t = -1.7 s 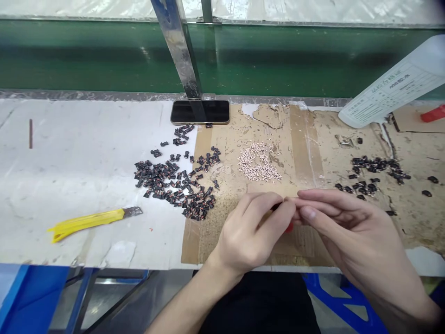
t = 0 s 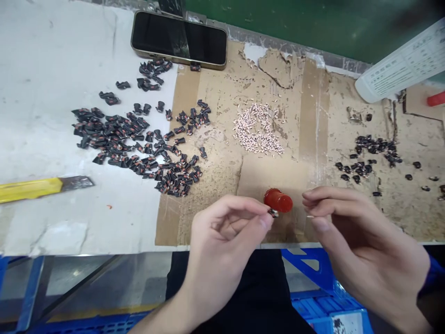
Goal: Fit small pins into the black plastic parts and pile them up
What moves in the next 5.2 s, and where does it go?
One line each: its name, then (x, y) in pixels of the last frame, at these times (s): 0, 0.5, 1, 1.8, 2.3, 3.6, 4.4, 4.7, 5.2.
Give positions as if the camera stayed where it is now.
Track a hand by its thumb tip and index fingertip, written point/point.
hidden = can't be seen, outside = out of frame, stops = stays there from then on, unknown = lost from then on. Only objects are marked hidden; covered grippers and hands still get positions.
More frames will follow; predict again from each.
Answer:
black plastic part: (273, 212) (307, 225) (310, 229) hidden hidden hidden hidden hidden hidden
small metal pin: (309, 217) (315, 225) (311, 231) hidden hidden hidden hidden hidden hidden
small metal pin: hidden hidden hidden hidden hidden (326, 165) (316, 203) (313, 214) (289, 210)
left hand: (270, 216)/(271, 217) (305, 227)/(297, 228) (313, 230)/(294, 242) (259, 189)/(259, 169) (202, 155)/(213, 157) (313, 175)/(325, 170) (316, 226)/(337, 239) (269, 222)/(287, 218) (240, 210)/(253, 202)
right hand: (311, 218)/(310, 220) (313, 225)/(317, 230) (307, 233)/(312, 235) unknown

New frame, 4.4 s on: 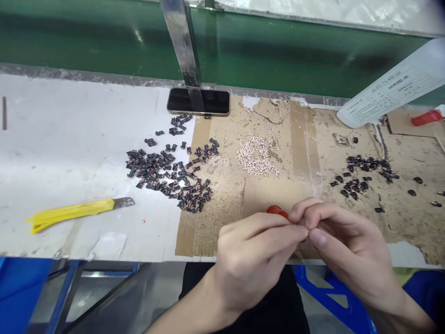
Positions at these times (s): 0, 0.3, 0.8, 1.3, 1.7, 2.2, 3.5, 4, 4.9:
black plastic part: hidden hidden (246, 216) (290, 235) (294, 239) (293, 238) hidden hidden hidden
small metal pin: (304, 216) (304, 227) (286, 224) (304, 237) (300, 241) (296, 243) hidden hidden hidden
left hand: (298, 232)/(312, 241) (265, 231)/(277, 227) (242, 223)/(251, 215) (291, 231)/(290, 224) (294, 236)/(291, 232) (291, 238)/(288, 239) (204, 159)/(211, 159) (211, 169)/(212, 157) (292, 196)/(298, 191)
right hand: (304, 229)/(307, 237) (302, 229)/(304, 233) (291, 225)/(289, 225) (304, 236)/(307, 243) (299, 242)/(301, 246) (300, 241)/(299, 247) (319, 173)/(317, 170) (265, 161)/(257, 168) (298, 185)/(300, 183)

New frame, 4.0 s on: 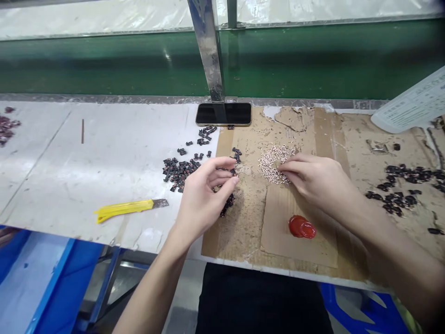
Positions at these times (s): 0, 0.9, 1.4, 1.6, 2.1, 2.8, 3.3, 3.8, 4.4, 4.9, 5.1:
black plastic part: (234, 173) hidden hidden hidden hidden (275, 226) (317, 244) (327, 252) (332, 254) (354, 221) (361, 210)
small metal pin: hidden hidden (324, 211) (327, 227) (329, 249) (312, 237) (345, 251) (337, 256) (336, 257) hidden hidden
left hand: (235, 178)/(236, 167) (319, 208)/(326, 204) (315, 212)/(322, 218) (323, 227)/(326, 236) (322, 249)/(330, 254) (272, 232)/(284, 228) (322, 244)/(316, 240) (331, 252)/(326, 250) (337, 252)/(325, 249) (354, 242)/(325, 210) (223, 139)/(224, 129)
right hand: (287, 170)/(278, 176) (325, 197)/(328, 196) (322, 215)/(330, 209) (324, 227)/(329, 230) (327, 251)/(329, 255) (318, 240)/(314, 238) (342, 245)/(344, 255) (331, 253)/(337, 258) (331, 262)/(341, 247) unknown

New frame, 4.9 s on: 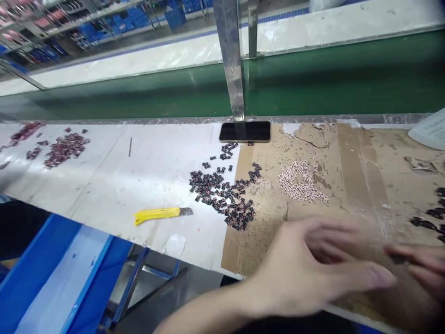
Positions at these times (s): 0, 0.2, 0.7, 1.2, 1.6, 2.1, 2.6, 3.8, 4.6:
black plastic part: (393, 249) (402, 238) (421, 216) (421, 216) hidden hidden hidden hidden hidden
small metal pin: hidden hidden hidden hidden (323, 184) (366, 245) hidden (344, 262) (367, 281)
left hand: (393, 274)/(356, 233) (244, 155)/(245, 146) (243, 157)/(245, 157) (246, 147)/(248, 150) (239, 154)/(242, 159) (355, 254)/(367, 247) (341, 253)/(358, 255) (290, 252)/(304, 243) (344, 268)/(347, 267)

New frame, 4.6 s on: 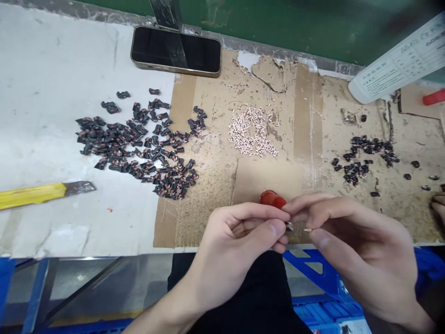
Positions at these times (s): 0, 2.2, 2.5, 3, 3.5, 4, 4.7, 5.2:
black plastic part: (289, 226) (338, 155) stops
small metal pin: hidden hidden hidden (280, 135) (300, 179) hidden hidden (312, 222)
left hand: (288, 221)/(292, 220) (163, 99)/(174, 102) (162, 92)/(176, 91) (173, 118)/(201, 120) (284, 187)/(296, 187) (280, 198)/(289, 202) (285, 202)/(292, 218) (292, 221)/(305, 226)
right hand: (299, 225)/(307, 233) (325, 152)/(321, 149) (263, 144)/(255, 149) (278, 141)/(279, 138) (287, 195)/(305, 179) (284, 200)/(293, 195) (291, 213)/(297, 208) (307, 211)/(314, 224)

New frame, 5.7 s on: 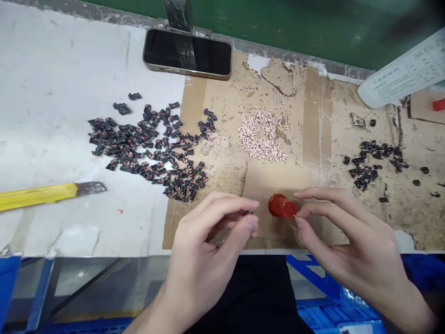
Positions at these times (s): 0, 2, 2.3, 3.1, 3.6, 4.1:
black plastic part: (250, 213) (321, 214) (351, 173) hidden hidden hidden
black plastic part: hidden hidden hidden (204, 135) (241, 163) (293, 165)
small metal pin: hidden hidden hidden hidden (296, 137) (307, 159)
left hand: (245, 219)/(262, 214) (314, 202)/(293, 183) (218, 128)/(223, 117) (210, 142)/(209, 130) (253, 167)/(255, 158) (305, 166)/(317, 165)
right hand: (300, 220)/(303, 221) (323, 228)/(320, 228) (362, 181)/(358, 177) (277, 149)/(266, 159) (295, 144)/(295, 138) (306, 154)/(306, 144)

